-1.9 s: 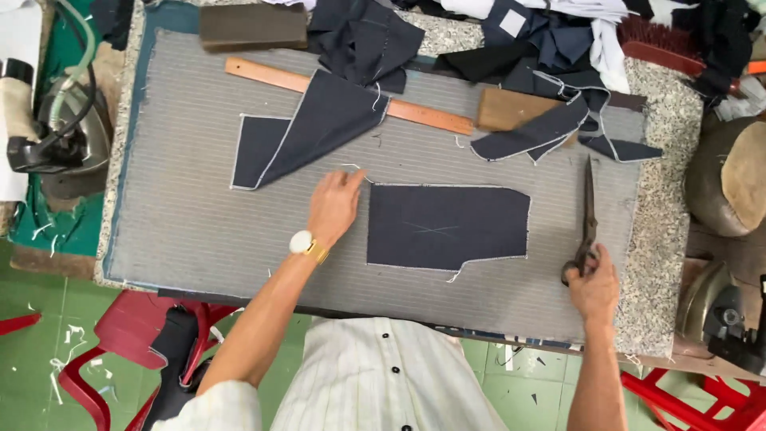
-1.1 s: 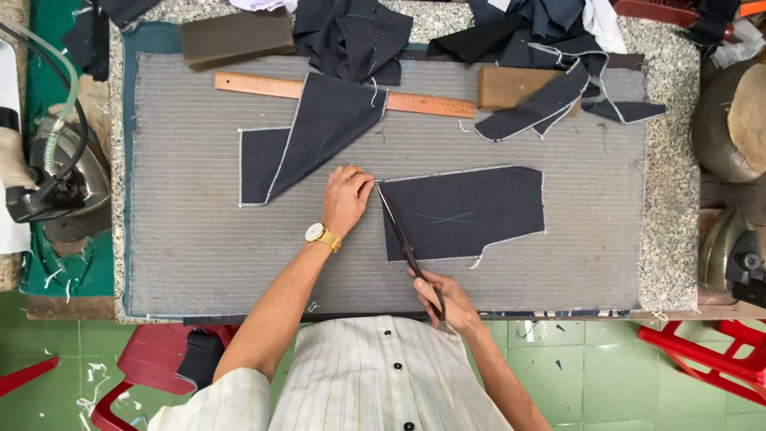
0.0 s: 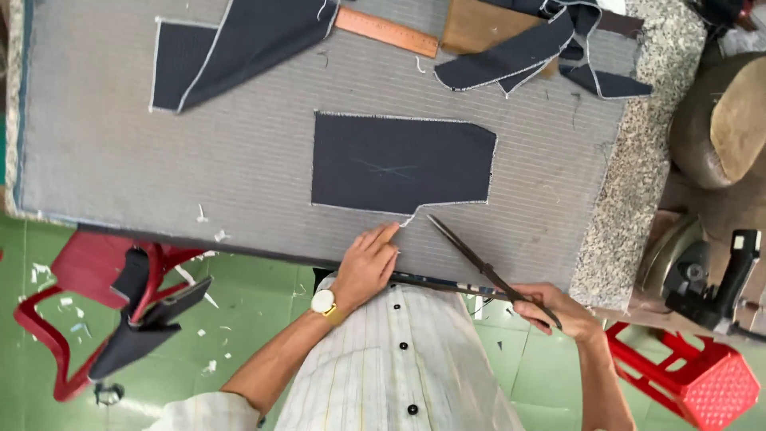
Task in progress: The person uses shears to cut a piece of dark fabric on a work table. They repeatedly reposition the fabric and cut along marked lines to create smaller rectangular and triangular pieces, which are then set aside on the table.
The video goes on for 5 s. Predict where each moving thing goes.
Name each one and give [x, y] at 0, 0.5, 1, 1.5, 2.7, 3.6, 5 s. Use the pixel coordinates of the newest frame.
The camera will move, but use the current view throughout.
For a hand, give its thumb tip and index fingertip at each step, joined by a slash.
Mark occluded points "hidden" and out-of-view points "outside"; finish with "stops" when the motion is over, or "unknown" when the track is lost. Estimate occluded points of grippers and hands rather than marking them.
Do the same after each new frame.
black tailor's shears: [485, 268] [489, 247] [498, 250] [577, 216] [563, 207] [567, 209] [469, 217]
large dark fabric panel with chalk cross: [401, 162] [401, 162] [401, 162] [405, 166] [209, 57] stops
dark fabric strip with rounded end: [503, 57] [503, 57] [503, 57] [503, 57] [503, 57] [509, 59] [250, 155]
left hand: [395, 254]/[394, 253] [416, 262]/[410, 262] [413, 264]/[407, 264] [337, 177]/[314, 172] [392, 189]/[397, 164] [456, 100]/[459, 97] [199, 161]/[188, 142]
right hand: [512, 307]/[499, 293] [518, 277]/[514, 255] [526, 279]/[519, 265] [548, 247]/[572, 240] [515, 329]/[511, 315] [541, 243]/[546, 229] [475, 255]/[455, 233]

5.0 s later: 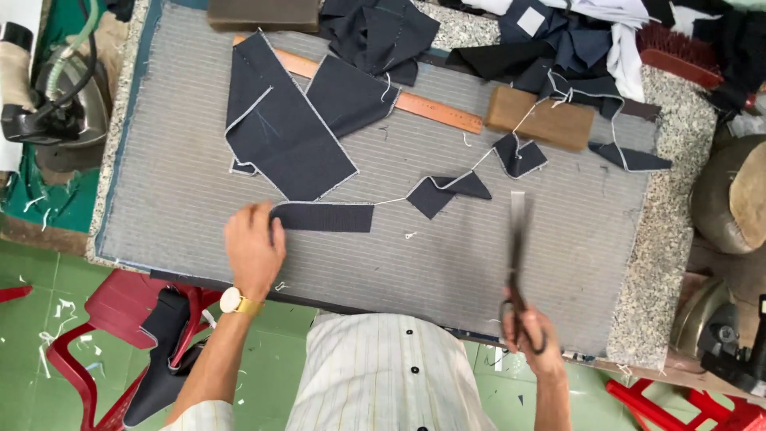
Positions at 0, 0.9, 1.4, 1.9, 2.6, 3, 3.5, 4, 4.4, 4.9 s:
black tailor's shears: [515, 278] [432, 260] [418, 279] [410, 265] [540, 300] [542, 294] [547, 283] [552, 315] [546, 320] [538, 294]
large dark fabric panel with chalk cross: [283, 126] [283, 126] [283, 126] [283, 126] [283, 126] [283, 126] [283, 126] [273, 113] [285, 130] [285, 130]
dark fabric strip with rounded end: [321, 217] [316, 218] [316, 218] [318, 219] [271, 142] stops
wide dark fabric rectangle: [446, 192] [446, 192] [446, 192] [446, 192] [446, 192] [446, 192] [446, 192] [446, 192] [463, 192] [380, 241]
narrow dark fabric strip: [518, 156] [518, 156] [518, 156] [518, 156] [518, 156] [518, 156] [518, 156] [518, 156] [518, 156] [468, 171]
left hand: [280, 223]/[271, 206] [352, 246]/[350, 225] [352, 245]/[349, 224] [350, 242]/[346, 217] [381, 203]/[372, 176] [380, 258]/[380, 241] [333, 232]/[327, 220] [349, 171]/[334, 158] [458, 204]/[451, 197] [376, 259]/[373, 254]
right hand: [529, 317]/[502, 293] [440, 292]/[440, 283] [433, 308]/[425, 306] [412, 305]/[414, 292] [537, 337]/[523, 316] [545, 331]/[530, 312] [549, 320]/[537, 298] [550, 346]/[540, 324] [545, 351]/[533, 329] [538, 330]/[528, 309]

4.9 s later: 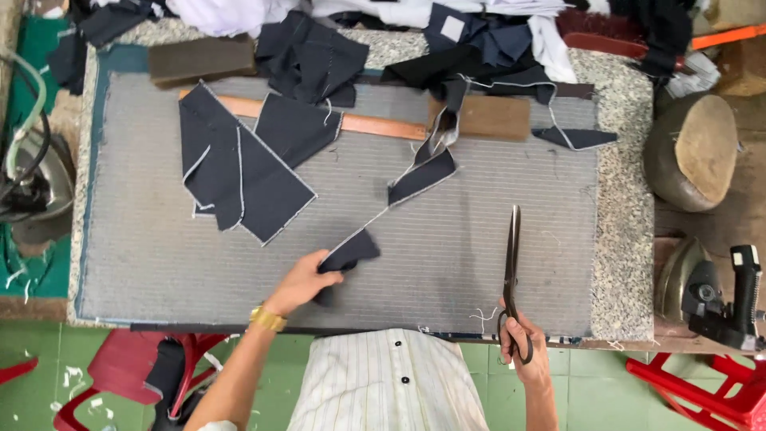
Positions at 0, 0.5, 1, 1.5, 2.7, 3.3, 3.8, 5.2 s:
black tailor's shears: [509, 285] [439, 265] [424, 248] [420, 245] [368, 265] [389, 285] [381, 278] [520, 318]
wide dark fabric rectangle: [345, 259] [296, 265] stops
narrow dark fabric strip: [421, 177] [399, 203] stops
narrow dark fabric strip: [438, 136] [412, 161] stops
broad curved dark fabric piece: [455, 91] [441, 115] stops
left hand: [340, 276]/[338, 272] [289, 258]/[279, 258] [327, 268]/[323, 253] [327, 268]/[323, 253] [325, 268]/[322, 253] [323, 266]/[320, 252] [324, 265]/[320, 251] [443, 338]/[442, 336]
right hand: [509, 321]/[501, 301] [448, 302]/[443, 284] [430, 280]/[431, 272] [427, 276]/[429, 270] [379, 288]/[376, 288] [400, 315]/[394, 308] [384, 312]/[388, 299] [517, 355]/[504, 335]

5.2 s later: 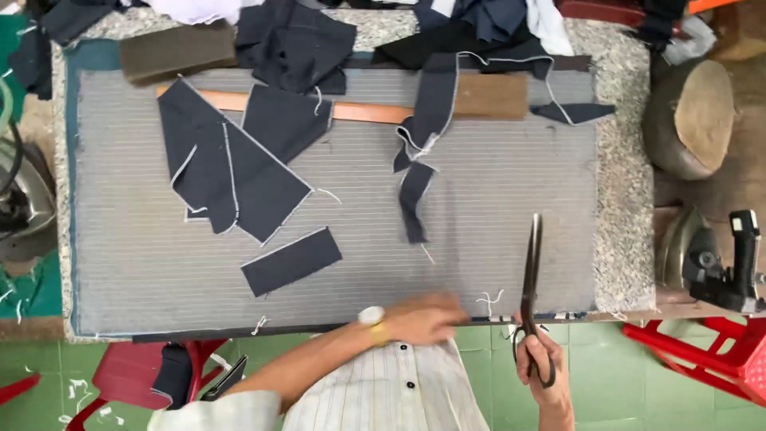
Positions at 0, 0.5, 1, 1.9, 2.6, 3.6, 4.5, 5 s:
black tailor's shears: [528, 299] [558, 316] [540, 286] [470, 269] [540, 275] [438, 286] [394, 277] [515, 274]
narrow dark fabric strip: [413, 204] [422, 209] [456, 219] [385, 206] [401, 201] stops
left hand: [453, 325]/[451, 323] [432, 211]/[407, 205] [480, 214]/[474, 212] [421, 228]/[415, 212] [453, 242]/[431, 207] [340, 236]/[333, 226] [338, 247]/[333, 245] [393, 190]/[385, 187]
right hand: [528, 337]/[512, 317] [559, 350]/[544, 330] [542, 322]/[528, 298] [478, 302]/[470, 293] [535, 306]/[518, 295] [453, 326]/[440, 304] [406, 315]/[398, 298] [521, 311]/[505, 291]

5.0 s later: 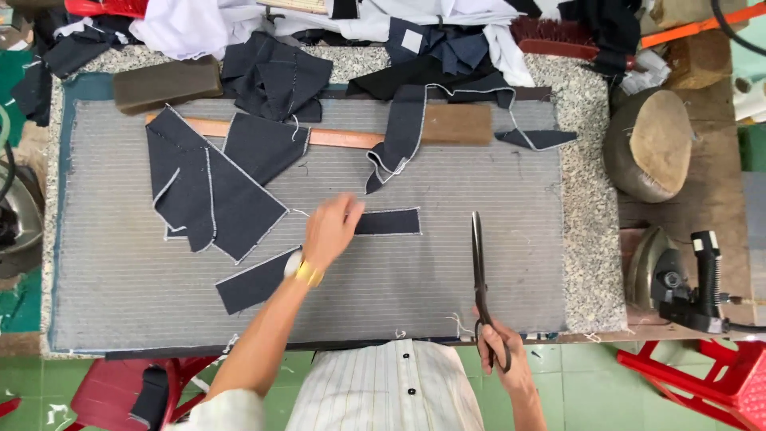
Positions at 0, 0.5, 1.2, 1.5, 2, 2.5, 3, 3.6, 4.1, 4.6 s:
black tailor's shears: [480, 290] [490, 302] [472, 295] [482, 308] [449, 268] [406, 221] [411, 224] [390, 225] [494, 284] [488, 298]
narrow dark fabric strip: [381, 221] [374, 226] [232, 230] stops
narrow dark fabric strip: [379, 169] [379, 169] [383, 172] [392, 174] [344, 224] [324, 217] [324, 217] [322, 215] [374, 212] [369, 211]
left hand: [359, 208]/[354, 206] [354, 232]/[354, 232] [364, 168]/[377, 168] [393, 177]/[377, 173] [351, 229]/[342, 220] [315, 217]/[313, 216] [314, 218]/[309, 215] [314, 218]/[308, 215] [365, 206]/[355, 214] [356, 239]/[360, 238]
right hand: [484, 326]/[472, 307] [494, 335]/[482, 318] [474, 335]/[468, 313] [480, 343]/[472, 325] [454, 303]/[446, 291] [415, 246]/[421, 242] [422, 244]/[423, 253] [401, 254]/[406, 244] [501, 317]/[483, 317] [492, 335]/[484, 315]

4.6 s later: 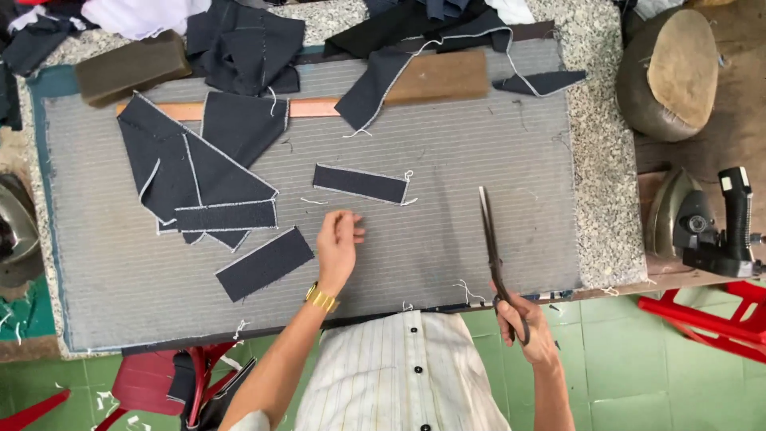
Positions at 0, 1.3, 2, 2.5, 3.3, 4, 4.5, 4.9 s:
black tailor's shears: [494, 263] [456, 229] [488, 259] [497, 288] [390, 272] [452, 295] [581, 356] [599, 324]
left hand: [349, 214]/[353, 212] [411, 169]/[407, 176] [366, 160]/[372, 158] [427, 269]/[436, 274] [353, 237]/[346, 200] [399, 237]/[394, 199] [514, 347]/[522, 340] [553, 280]/[561, 275]
right hand: [500, 302]/[490, 281] [460, 267]/[471, 252] [483, 290]/[480, 300] [490, 324]/[483, 305] [374, 301]/[384, 292] [428, 325]/[446, 310] [555, 376]/[558, 363] [577, 351]/[577, 337]

